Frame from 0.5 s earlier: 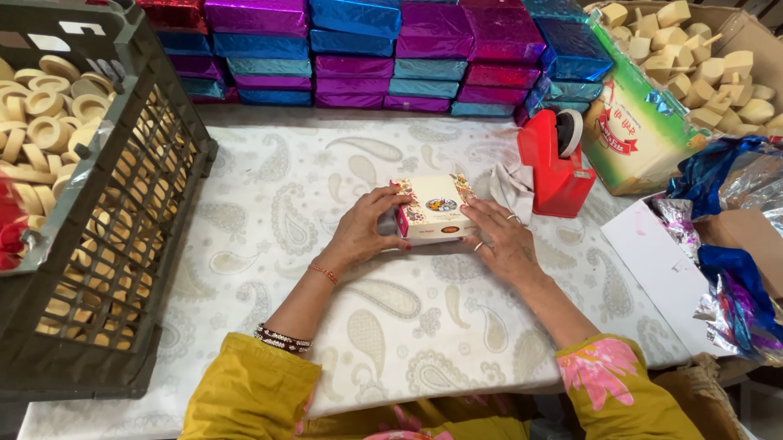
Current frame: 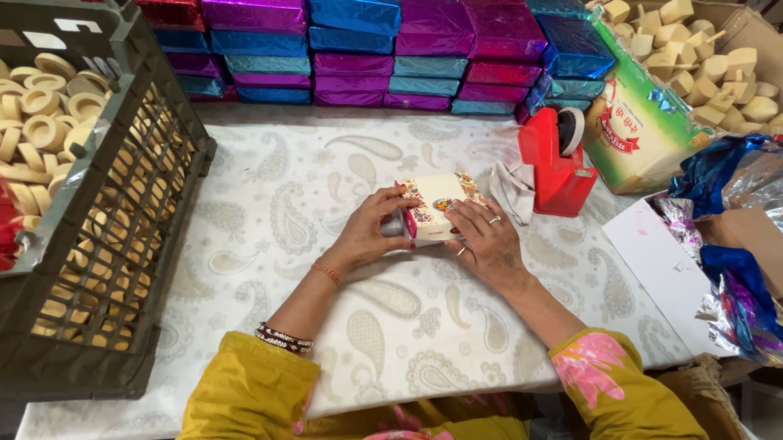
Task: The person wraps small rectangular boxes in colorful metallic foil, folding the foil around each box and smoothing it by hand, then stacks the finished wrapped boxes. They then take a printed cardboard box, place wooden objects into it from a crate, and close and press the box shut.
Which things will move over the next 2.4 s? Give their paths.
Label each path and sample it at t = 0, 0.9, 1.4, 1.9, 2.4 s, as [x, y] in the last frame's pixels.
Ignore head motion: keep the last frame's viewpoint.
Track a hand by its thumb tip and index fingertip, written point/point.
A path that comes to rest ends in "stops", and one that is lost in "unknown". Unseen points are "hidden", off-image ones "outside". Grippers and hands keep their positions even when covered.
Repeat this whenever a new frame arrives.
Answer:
left hand: [414, 251]/[418, 204] [428, 254]/[424, 206] stops
right hand: [446, 243]/[449, 211] [446, 241]/[450, 210] [442, 244]/[448, 212] [442, 248]/[437, 218] [437, 253]/[434, 222]

